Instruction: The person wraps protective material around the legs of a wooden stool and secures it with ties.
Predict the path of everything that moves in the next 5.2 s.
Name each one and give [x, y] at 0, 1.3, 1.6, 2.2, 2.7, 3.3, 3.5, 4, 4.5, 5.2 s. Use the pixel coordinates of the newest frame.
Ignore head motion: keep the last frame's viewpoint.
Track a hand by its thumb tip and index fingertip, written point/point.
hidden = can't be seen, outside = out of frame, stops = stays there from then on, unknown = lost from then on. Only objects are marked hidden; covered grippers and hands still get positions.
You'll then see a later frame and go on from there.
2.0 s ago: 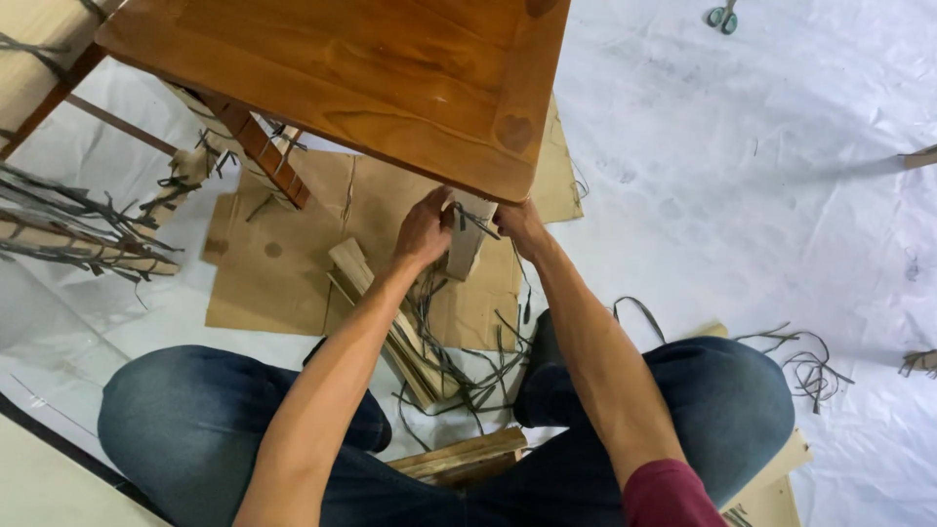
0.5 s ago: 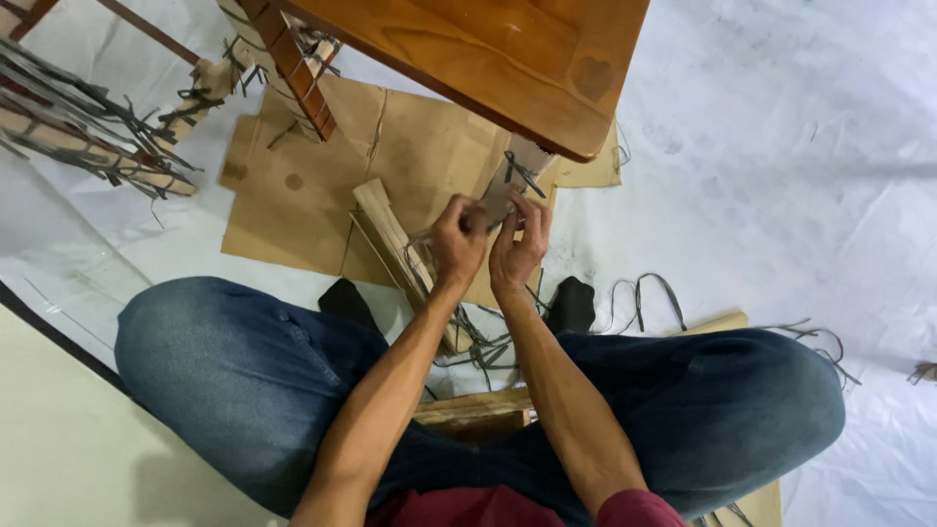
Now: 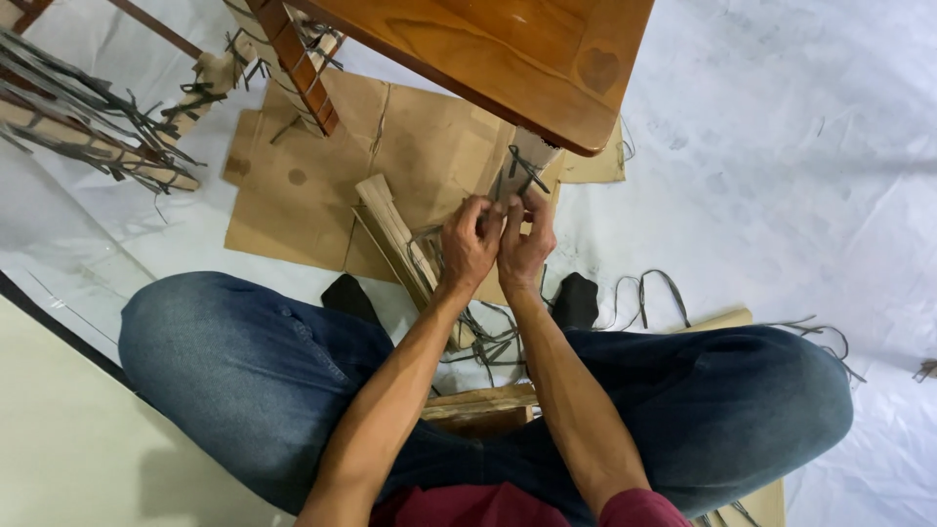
dark gray tie strip: [505, 209] [500, 193] [500, 210] [517, 200] [525, 193] [508, 176] [507, 177] [511, 191] [512, 187] [508, 199]
left hand: [498, 206]/[490, 212] [492, 189]/[497, 179] [498, 190]/[488, 188] [486, 175]/[489, 176] [475, 149]/[476, 156] [473, 152]/[472, 155] [475, 146]/[474, 151] [502, 182]/[495, 168] [502, 176]/[495, 174] [502, 185]/[501, 183]
right hand: [515, 198]/[523, 190] [506, 202]/[506, 192] [509, 206]/[510, 196] [518, 204]/[518, 204] [552, 217]/[564, 224] [519, 192]/[525, 198] [520, 193]/[513, 204] [521, 195]/[512, 202] [522, 196]/[510, 202] [508, 204]/[498, 218]

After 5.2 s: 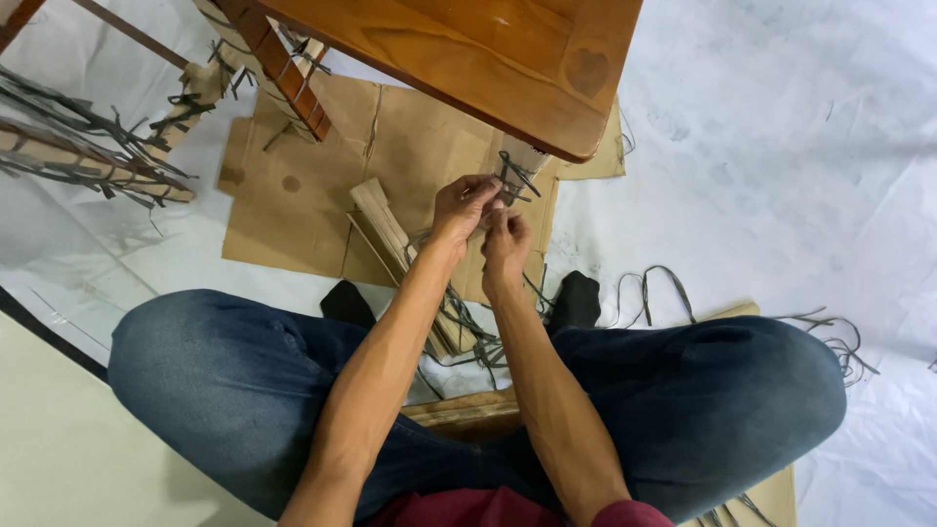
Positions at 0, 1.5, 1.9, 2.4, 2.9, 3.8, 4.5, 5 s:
dark gray tie strip: [502, 198] [503, 186] [514, 178] stops
dark gray tie strip: hidden hidden hidden hidden [460, 281] [457, 268] [452, 238] [463, 235]
left hand: [496, 183]/[495, 181] [474, 171]/[474, 167] [442, 227]/[437, 221] [465, 271]/[460, 255] [458, 277]/[459, 272] [462, 258]/[453, 256] [451, 234]/[453, 242] [457, 209]/[461, 208]
right hand: [502, 202]/[492, 217] [530, 199]/[516, 206] [500, 274]/[498, 275] [473, 283]/[473, 286] [462, 287]/[464, 288] [453, 287]/[457, 292] [463, 276]/[464, 282] [478, 246]/[490, 228]

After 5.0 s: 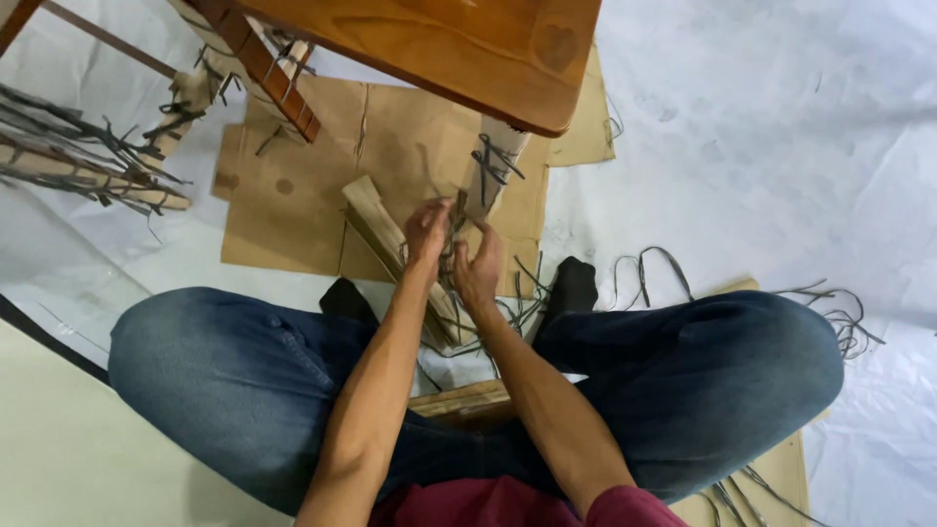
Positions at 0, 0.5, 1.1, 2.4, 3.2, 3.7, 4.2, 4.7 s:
dark gray tie strip: [448, 231] [468, 242] [529, 175] [479, 175] [473, 196] [463, 190] [475, 187] [470, 188]
left hand: [441, 205]/[446, 204] [465, 221]/[468, 222] [469, 137]/[464, 92] [471, 181]/[468, 183] [464, 204]/[464, 196] [461, 212]/[458, 206] [467, 191]/[465, 190] [461, 193]/[471, 178]
right hand: [463, 240]/[475, 222] [486, 228]/[474, 232] [540, 122]/[530, 120] [493, 208]/[496, 205] [473, 203]/[475, 194] [478, 194]/[475, 187] stops

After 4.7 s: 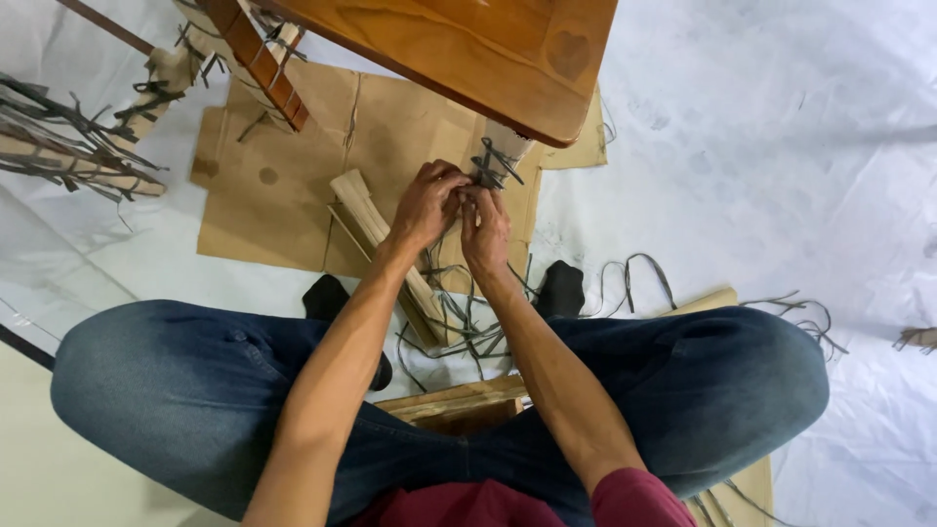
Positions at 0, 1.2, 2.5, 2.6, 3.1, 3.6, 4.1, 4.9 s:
dark gray tie strip: [466, 190] [472, 199] [481, 179] [481, 180] [482, 186] [478, 187] [480, 195] [479, 197]
left hand: [455, 195]/[466, 180] [465, 193]/[469, 200] [461, 161]/[464, 164] [461, 160]/[462, 164] [467, 166]/[465, 159] [470, 182]/[466, 179] [476, 183]/[472, 183] [476, 189]/[478, 190]
right hand: [469, 200]/[466, 189] [474, 206]/[477, 199] [501, 198]/[504, 201] [499, 195]/[505, 199] [496, 199]/[495, 198] [491, 193]/[488, 199] [487, 197]/[474, 206] [482, 197]/[475, 204]

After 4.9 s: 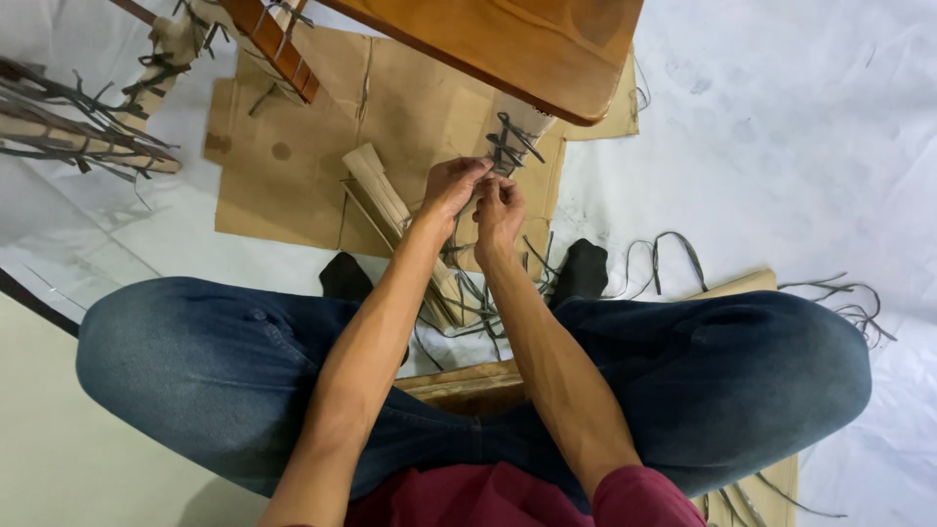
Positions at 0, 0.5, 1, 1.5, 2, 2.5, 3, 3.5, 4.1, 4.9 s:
dark gray tie strip: [490, 173] [490, 176] [494, 169] [494, 165] [492, 165] [494, 163] [490, 161] [499, 145] stops
dark gray tie strip: hidden hidden hidden hidden hidden hidden hidden [473, 246] [476, 236] [463, 226]
left hand: [486, 165]/[489, 166] [487, 166]/[491, 168] [488, 161]/[488, 161] [487, 160]/[486, 161] [487, 163]/[483, 163] [488, 164]/[485, 159] [477, 156]/[472, 153] [449, 177]/[442, 173] [472, 254]/[469, 242] [437, 204]/[438, 201]
right hand: [493, 174]/[486, 182] [490, 176]/[480, 181] [504, 172]/[492, 174] [504, 168]/[497, 171] [501, 168]/[507, 167] [502, 169]/[506, 167] [507, 171]/[508, 170] [512, 220]/[510, 222] [482, 248]/[481, 247] [483, 233]/[481, 241]

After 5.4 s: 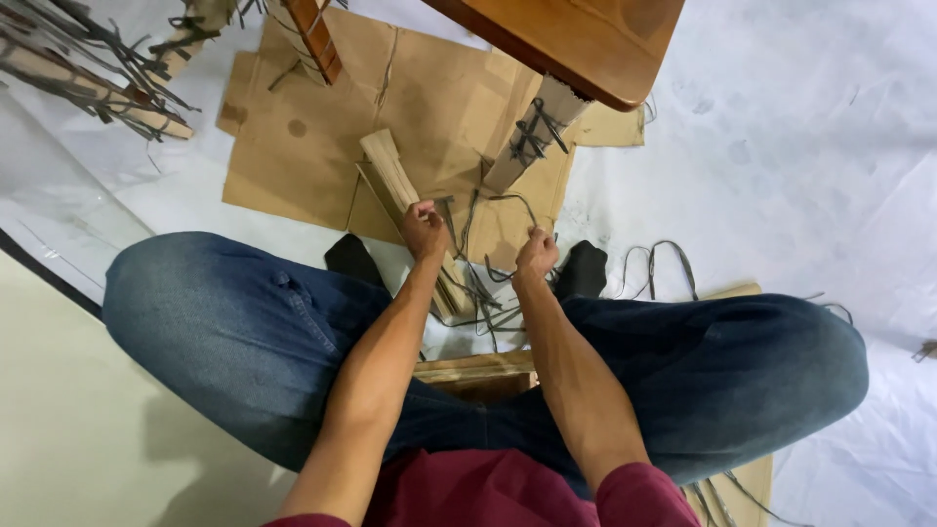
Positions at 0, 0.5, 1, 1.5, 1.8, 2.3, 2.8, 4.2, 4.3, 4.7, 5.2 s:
dark gray tie strip: [530, 217] [542, 210] [537, 165] [526, 187] [521, 186] [498, 162] [491, 175] [492, 167] [489, 168] [494, 169] [501, 167]
left hand: [432, 209]/[431, 202] [444, 213]/[441, 205] [453, 186]/[450, 176] [478, 135]/[483, 111] [476, 127]/[475, 137] [478, 156]/[471, 172] [477, 159]/[474, 176] [485, 155]/[483, 156] [480, 155]/[483, 151] [488, 175]/[491, 160] [485, 162]/[488, 148]
right hand: [537, 226]/[525, 229] [551, 200]/[543, 197] [559, 120]/[551, 125] [526, 118]/[522, 137] [532, 133]/[529, 143] [521, 174]/[519, 167] [505, 177]/[507, 173] [495, 174]/[493, 166] [495, 174]/[492, 165] [498, 178]/[498, 167] [503, 179]/[501, 166]

